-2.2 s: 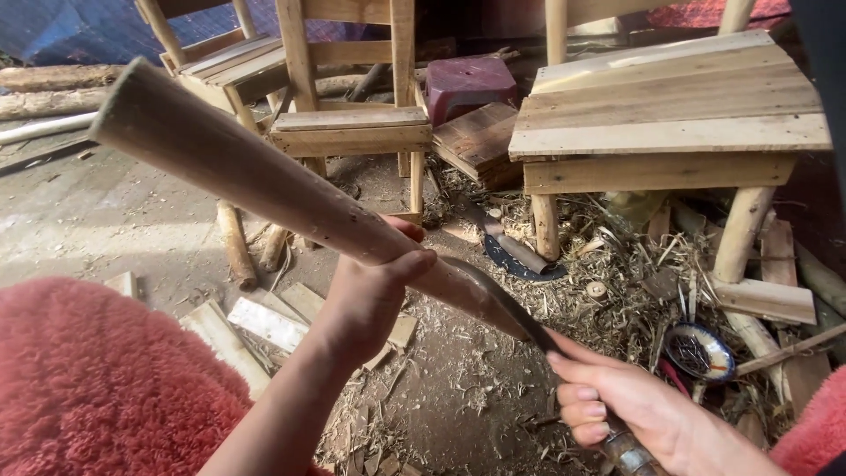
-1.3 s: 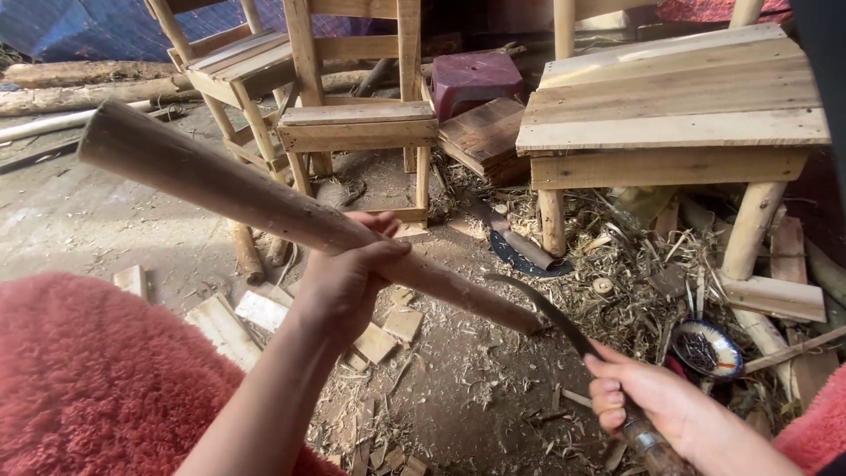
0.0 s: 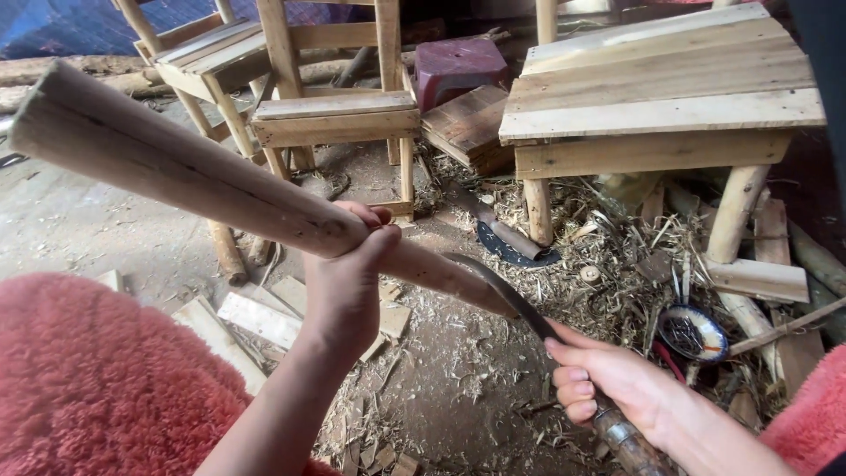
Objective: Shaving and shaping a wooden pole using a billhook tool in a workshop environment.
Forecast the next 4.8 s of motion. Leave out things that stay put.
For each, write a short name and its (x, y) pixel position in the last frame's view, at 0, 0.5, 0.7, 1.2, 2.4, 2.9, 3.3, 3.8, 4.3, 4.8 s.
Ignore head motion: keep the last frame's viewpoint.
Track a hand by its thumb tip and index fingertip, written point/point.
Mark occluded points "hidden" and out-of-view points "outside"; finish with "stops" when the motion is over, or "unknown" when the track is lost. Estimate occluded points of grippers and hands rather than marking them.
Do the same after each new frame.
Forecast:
curved billhook with wooden handle: (551, 337) (569, 342) (537, 331) (566, 344) (549, 337) (559, 342) (554, 340) (557, 341) (540, 334) (556, 341)
left hand: (396, 237)/(371, 228) (394, 241)/(366, 230) (399, 244)/(375, 234) (409, 246)/(384, 239) (410, 244)/(384, 235) (410, 247)/(383, 238) (418, 251)/(395, 239) (423, 254)/(398, 240) (415, 248)/(388, 234) (406, 240)/(383, 227)
right hand: (558, 346)/(539, 321) (565, 346)/(546, 321) (552, 344)/(527, 311) (566, 347)/(542, 316) (564, 351)/(539, 327) (562, 348)/(541, 323) (562, 353)/(545, 320) (564, 353)/(540, 325) (548, 347)/(523, 310) (567, 352)/(549, 329)

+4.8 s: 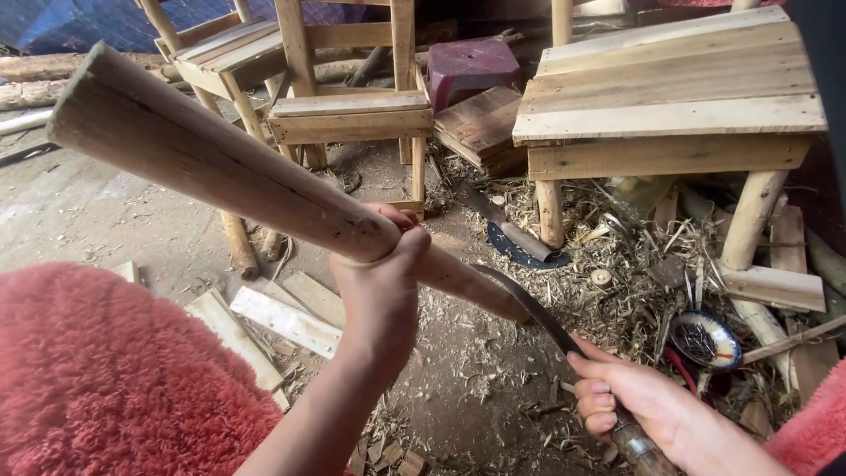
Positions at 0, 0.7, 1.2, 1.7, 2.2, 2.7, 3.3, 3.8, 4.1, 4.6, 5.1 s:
peeled wooden pole: (307, 208) (312, 221) (311, 220) (314, 221) (311, 211) (318, 222) (318, 212) (315, 211) (303, 214) (298, 221) (314, 230)
curved billhook with wooden handle: (570, 349) (566, 342) (567, 346) (542, 328) (576, 353) (582, 360) (564, 347) (591, 360) (548, 342) (559, 343) (583, 358)
left hand: (427, 241)/(405, 227) (418, 235)/(401, 230) (417, 234)/(400, 227) (421, 239)/(398, 231) (420, 243)/(397, 221) (423, 252)/(397, 229) (422, 226)/(403, 217) (403, 212)/(392, 218) (409, 234)/(389, 222) (409, 243)/(389, 226) (418, 247)/(397, 234)
right hand: (582, 361)/(563, 336) (573, 355)/(552, 324) (569, 359)/(549, 327) (561, 341)/(530, 308) (584, 367)/(568, 340) (578, 363)/(560, 338) (572, 359)/(552, 332) (592, 372)/(579, 347) (566, 357)/(540, 332) (568, 357)/(547, 329) (583, 364)/(565, 339)

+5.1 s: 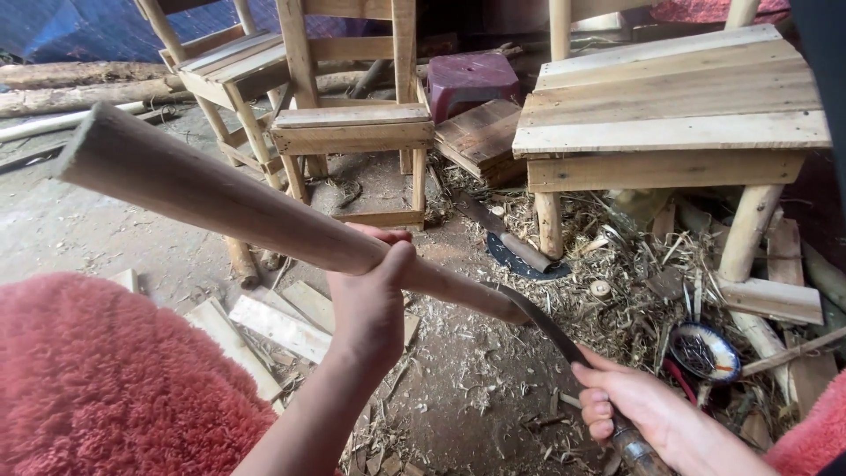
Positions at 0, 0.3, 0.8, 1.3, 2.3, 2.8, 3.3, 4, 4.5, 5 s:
peeled wooden pole: (307, 235) (308, 242) (303, 223) (303, 232) (301, 226) (310, 227) (310, 228) (318, 228) (308, 217) (289, 241)
curved billhook with wooden handle: (576, 358) (572, 355) (558, 348) (559, 343) (557, 343) (569, 353) (570, 352) (581, 358) (558, 345) (535, 335)
left hand: (411, 251)/(390, 238) (410, 250)/(387, 241) (419, 247)/(404, 236) (414, 244)/(392, 238) (414, 247)/(390, 236) (417, 249)/(392, 235) (421, 254)/(397, 239) (428, 258)/(410, 240) (423, 248)/(398, 230) (396, 230)/(384, 228)
right hand: (576, 364)/(558, 339) (573, 361)/(555, 334) (565, 362)/(544, 337) (564, 357)/(547, 329) (567, 362)/(546, 337) (572, 367)/(552, 345) (575, 366)/(557, 338) (580, 370)/(558, 354) (568, 357)/(546, 328) (556, 350)/(528, 326)

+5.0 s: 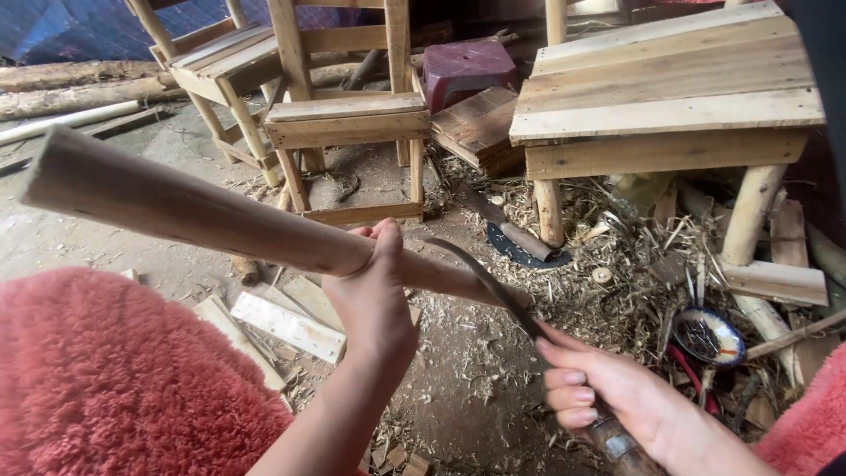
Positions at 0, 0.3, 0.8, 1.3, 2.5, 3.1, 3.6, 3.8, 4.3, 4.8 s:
peeled wooden pole: (288, 241) (301, 218) (288, 231) (308, 223) (313, 214) (303, 213) (314, 221) (306, 223) (309, 240) (309, 234)
curved billhook with wooden handle: (535, 333) (569, 345) (591, 351) (568, 349) (566, 345) (524, 325) (571, 359) (550, 349) (569, 360) (562, 361)
left hand: (395, 229)/(384, 227) (403, 223)/(377, 216) (376, 219)/(364, 223) (419, 239)/(401, 239) (424, 240)/(401, 236) (410, 233)/(396, 233) (407, 232)/(395, 226) (408, 235)/(392, 229) (396, 239)/(379, 235) (398, 232)/(382, 229)
right hand: (556, 349)/(529, 324) (571, 353)/(553, 325) (593, 368)/(590, 384) (578, 365)/(587, 382) (571, 353)/(575, 367) (534, 333)/(551, 363) (576, 370)/(586, 380) (562, 362)/(570, 378) (573, 370)/(578, 383) (571, 371)/(575, 385)

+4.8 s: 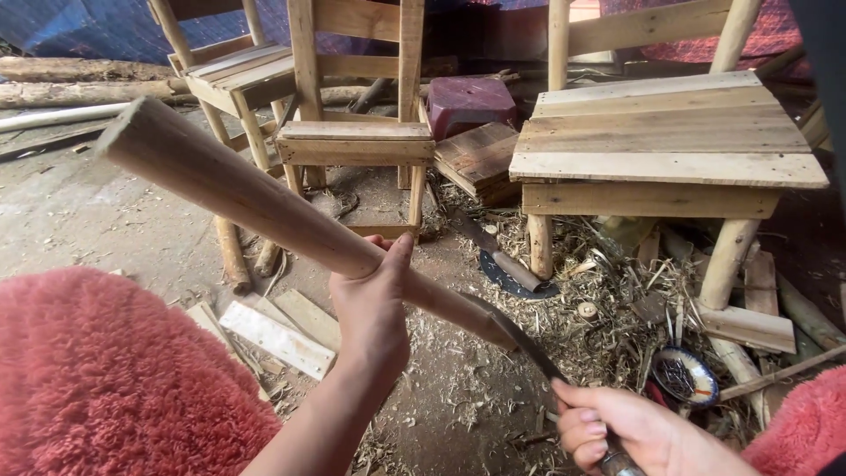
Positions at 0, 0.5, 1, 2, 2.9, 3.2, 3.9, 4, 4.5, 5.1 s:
peeled wooden pole: (321, 241) (317, 234) (328, 238) (347, 230) (342, 227) (341, 231) (347, 229) (351, 233) (341, 229) (266, 194)
curved billhook with wooden handle: (555, 377) (559, 377) (562, 381) (575, 386) (573, 383) (569, 383) (577, 387) (592, 392) (563, 377) (507, 378)
left hand: (408, 244)/(390, 240) (413, 243)/(390, 235) (421, 264)/(397, 242) (437, 283)/(426, 258) (434, 283)/(424, 248) (447, 278)/(429, 262) (452, 286)/(432, 267) (452, 286)/(432, 268) (446, 283)/(428, 262) (301, 150)/(299, 172)
right hand: (564, 386)/(567, 400) (572, 390)/(580, 408) (573, 393)/(584, 414) (580, 394)/(591, 416) (586, 404)/(592, 418) (582, 401)/(595, 423) (590, 404)/(612, 429) (594, 406)/(613, 427) (580, 395)/(594, 417) (506, 401)/(495, 405)

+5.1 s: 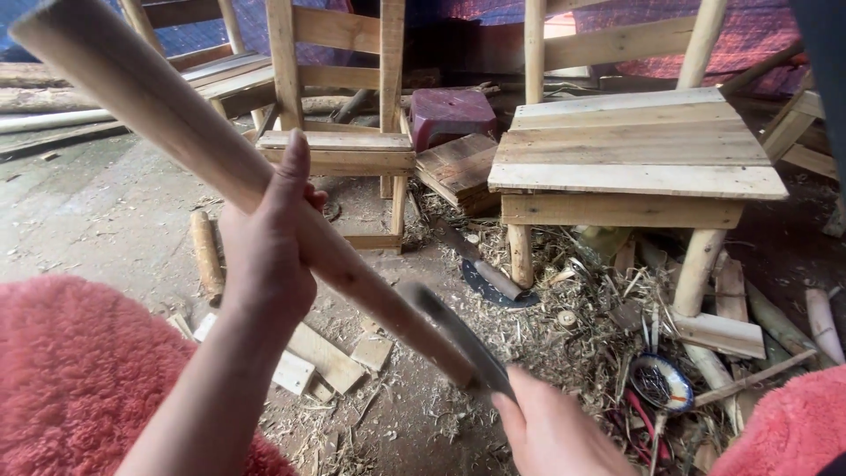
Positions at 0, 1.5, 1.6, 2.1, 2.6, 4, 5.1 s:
peeled wooden pole: (264, 194) (237, 213) (226, 214) (238, 234) (253, 232) (265, 230) (252, 248)
curved billhook with wooden handle: (500, 381) (464, 354) (508, 367) (453, 352) (479, 351) (483, 350) (507, 349)
left hand: (302, 152)/(297, 174) (243, 165)/(230, 180) (220, 158)/(210, 173) (241, 184)/(227, 195) (218, 170)/(217, 184) (229, 162)/(226, 174) (203, 194)/(209, 204)
right hand: (498, 404)/(487, 408) (481, 393)/(487, 376) (510, 396)/(508, 376) (462, 382)/(469, 380) (502, 386)/(502, 360) (499, 378)/(501, 355) (513, 395)/(510, 384)

